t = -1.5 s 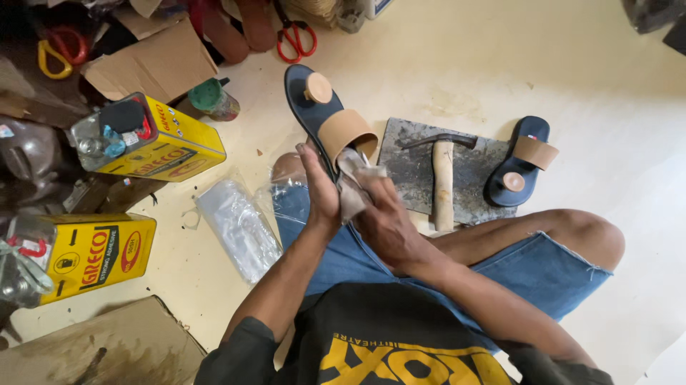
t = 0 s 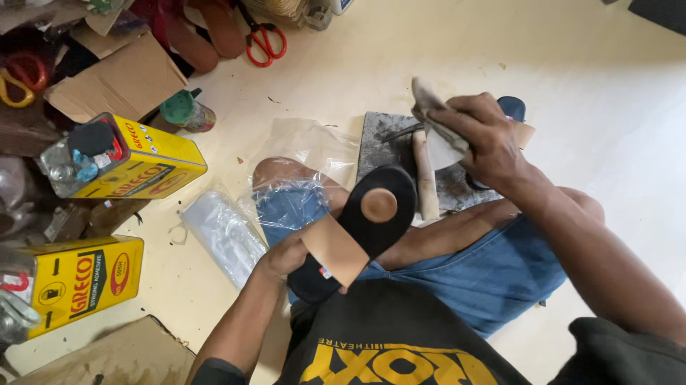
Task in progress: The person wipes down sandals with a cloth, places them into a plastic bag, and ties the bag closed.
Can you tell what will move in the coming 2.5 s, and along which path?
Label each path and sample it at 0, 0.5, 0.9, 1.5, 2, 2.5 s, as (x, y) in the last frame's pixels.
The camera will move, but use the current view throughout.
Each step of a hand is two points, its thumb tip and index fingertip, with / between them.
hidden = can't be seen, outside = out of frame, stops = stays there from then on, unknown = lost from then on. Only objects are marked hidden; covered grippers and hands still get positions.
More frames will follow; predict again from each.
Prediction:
black sandal with tan strap: (352, 233) (349, 247) (330, 199) (332, 152) (340, 156) (355, 103)
grey-white wiping cloth: (439, 126) (392, 213) (429, 156) (351, 185) (346, 173) (492, 154)
left hand: (328, 221)/(346, 211) (339, 240)/(352, 219) (304, 222)/(323, 215) (331, 166)/(309, 138) (329, 157)/(326, 130) (328, 96)/(358, 94)
right hand: (435, 155)/(427, 129) (392, 222)/(372, 182) (431, 173)/(417, 171) (364, 197)/(342, 174) (357, 191)/(356, 180) (496, 150)/(489, 135)

